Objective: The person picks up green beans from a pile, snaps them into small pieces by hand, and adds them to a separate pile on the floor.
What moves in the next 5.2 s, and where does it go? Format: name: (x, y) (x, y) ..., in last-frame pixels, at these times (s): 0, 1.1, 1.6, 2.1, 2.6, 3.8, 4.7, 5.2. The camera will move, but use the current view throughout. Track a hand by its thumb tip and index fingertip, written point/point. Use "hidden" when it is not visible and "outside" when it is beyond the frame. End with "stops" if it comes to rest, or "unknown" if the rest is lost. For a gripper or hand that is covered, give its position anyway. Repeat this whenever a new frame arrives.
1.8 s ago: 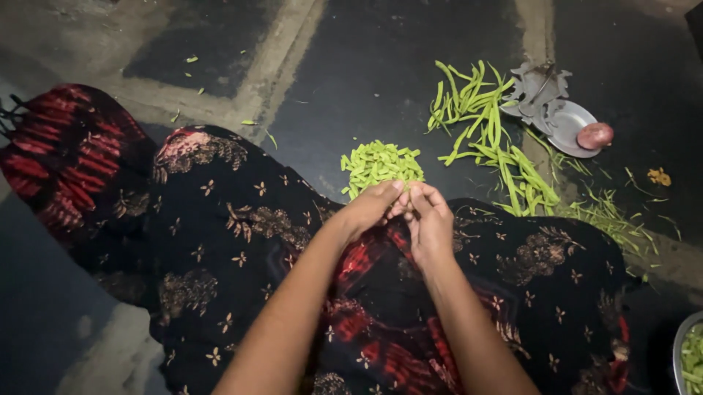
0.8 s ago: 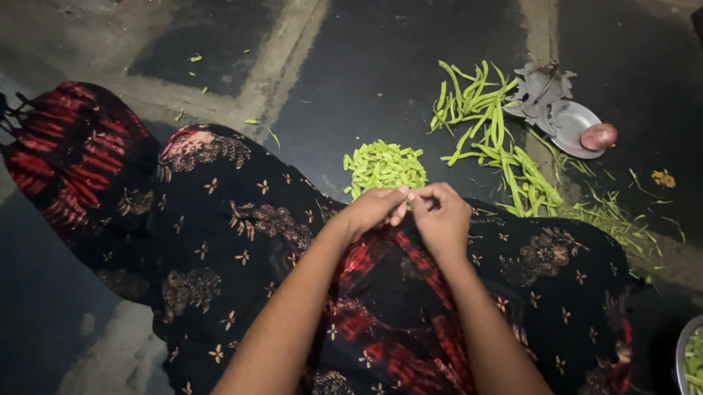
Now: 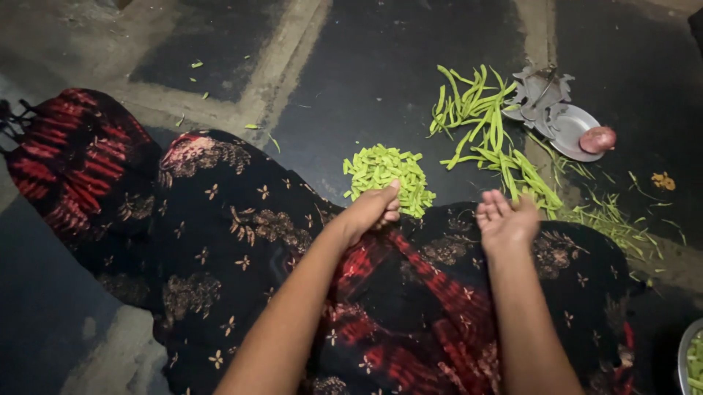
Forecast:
bunch of green beans: (527, 179) (527, 179) (527, 179) (527, 179) (568, 172) (509, 189) (504, 182) (504, 182)
left hand: (397, 182)/(388, 209) (401, 195)/(400, 210) (368, 152)/(375, 162) (304, 91)/(313, 107) (335, 132)/(341, 143) (341, 143)/(346, 153) (353, 146)/(354, 156) (402, 185)/(403, 183)
right hand: (527, 190)/(509, 187) (411, 200)/(407, 200) (423, 188)/(420, 182) (509, 168)/(510, 161) (499, 168)/(504, 153) (520, 181)/(529, 189) (523, 155)/(522, 148) (432, 181)/(433, 190)

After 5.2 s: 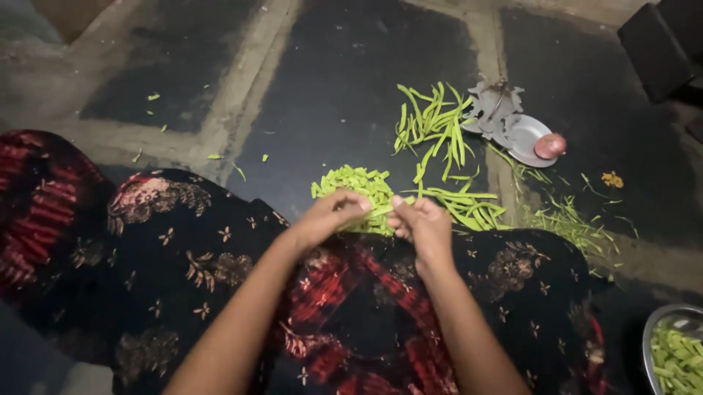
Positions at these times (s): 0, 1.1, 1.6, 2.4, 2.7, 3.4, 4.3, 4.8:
green bean: (393, 211) (347, 254) (341, 251) (342, 246) (345, 246) stops
left hand: (366, 205)/(368, 202) (366, 214)/(360, 240) (369, 219)/(365, 244) (357, 198)/(357, 232) (362, 202)/(364, 240) (369, 219)/(370, 241) (369, 212)/(366, 236) (367, 213)/(370, 240)
right hand: (396, 199)/(398, 207) (393, 213)/(375, 210) (376, 218)/(372, 223) (465, 191)/(467, 188) (465, 205)/(490, 180) (376, 232)/(372, 220) (386, 221)/(386, 221) (386, 219)/(380, 211)

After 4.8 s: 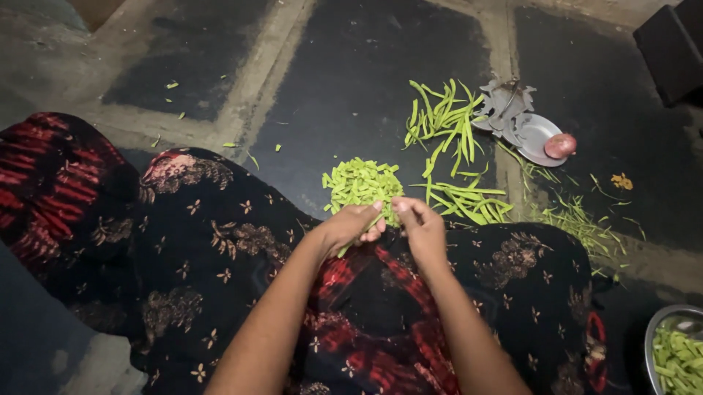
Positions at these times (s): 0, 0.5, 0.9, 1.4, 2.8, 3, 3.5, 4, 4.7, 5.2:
green bean: (362, 234) (363, 233) (360, 234) (354, 230) (372, 215) (377, 219) (385, 221) (386, 212) (376, 207) hidden
left hand: (380, 202)/(381, 229) (377, 206)/(378, 226) (372, 200)/(375, 221) (369, 192)/(373, 214) (371, 187)/(376, 232) (373, 187)/(375, 230) (382, 214)/(378, 228) (382, 192)/(377, 218) (376, 190)/(372, 220) (364, 186)/(364, 214)
right hand: (398, 208)/(393, 201) (378, 218)/(385, 222) (380, 221)/(382, 222) (476, 188)/(478, 188) (393, 206)/(386, 192) (377, 224)/(374, 209) (388, 224)/(388, 212) (394, 206)/(390, 205) (395, 203)/(391, 196) (363, 227)/(363, 223)

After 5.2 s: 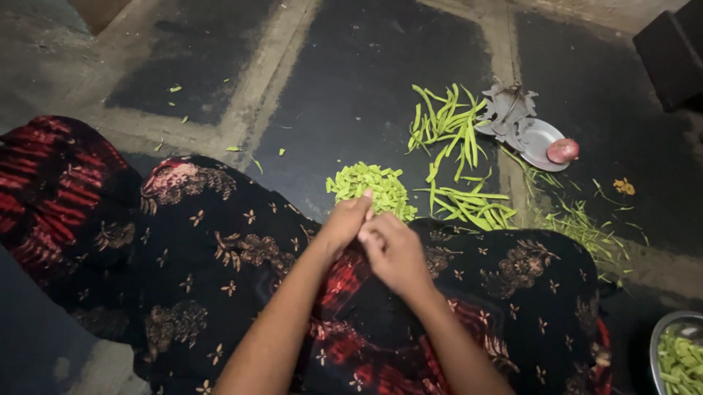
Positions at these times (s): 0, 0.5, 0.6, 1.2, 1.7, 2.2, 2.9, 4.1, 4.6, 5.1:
left hand: (369, 191)/(370, 219) (376, 184)/(395, 231) (375, 184)/(395, 228) (391, 218)/(386, 229) (386, 205)/(384, 227) (394, 209)/(392, 231) (389, 208)/(386, 230) (366, 185)/(378, 209) (382, 202)/(381, 226) (384, 204)/(381, 227)
right hand: (369, 234)/(369, 230) (507, 204)/(565, 192) (465, 209)/(490, 179) (401, 227)/(397, 216) (397, 221)/(395, 213) (414, 211)/(408, 206) (407, 215)/(404, 201) (527, 199)/(542, 187) (389, 227)/(386, 216) (395, 217)/(391, 214)

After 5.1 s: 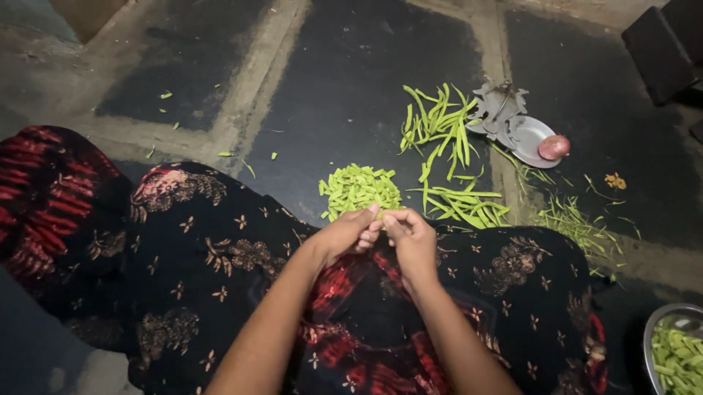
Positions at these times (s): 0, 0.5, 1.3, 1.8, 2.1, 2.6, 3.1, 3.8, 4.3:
green bean: hidden hidden hidden hidden hidden (410, 193) (357, 237) (344, 247) (345, 248)
left hand: (375, 206)/(373, 229) (377, 204)/(374, 230) (356, 196)/(359, 218) (374, 213)/(371, 193) (372, 215)/(370, 211) (354, 192)/(371, 209) (378, 218)/(384, 224) (375, 221)/(372, 225) (367, 209)/(369, 216)
right hand: (386, 219)/(382, 216) (418, 206)/(420, 195) (366, 238)/(367, 235) (507, 214)/(528, 199) (451, 216)/(448, 205) (400, 229)/(386, 205) (389, 222)/(384, 205) (382, 222)/(385, 221) (364, 232)/(367, 229)

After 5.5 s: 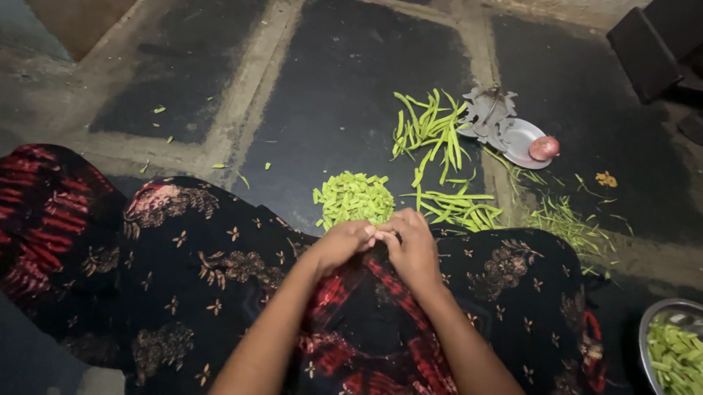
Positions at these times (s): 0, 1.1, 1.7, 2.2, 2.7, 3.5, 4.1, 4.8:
left hand: (374, 228)/(376, 243) (375, 222)/(377, 238) (365, 215)/(371, 238) (356, 210)/(369, 230) (376, 231)/(378, 237) (375, 220)/(377, 238) (374, 218)/(376, 240) (363, 211)/(371, 229)
right hand: (382, 234)/(379, 227) (413, 207)/(409, 200) (378, 221)/(382, 217) (421, 208)/(423, 205) (384, 231)/(381, 212) (388, 225)/(381, 224) (402, 209)/(401, 199) (361, 243)/(362, 241)

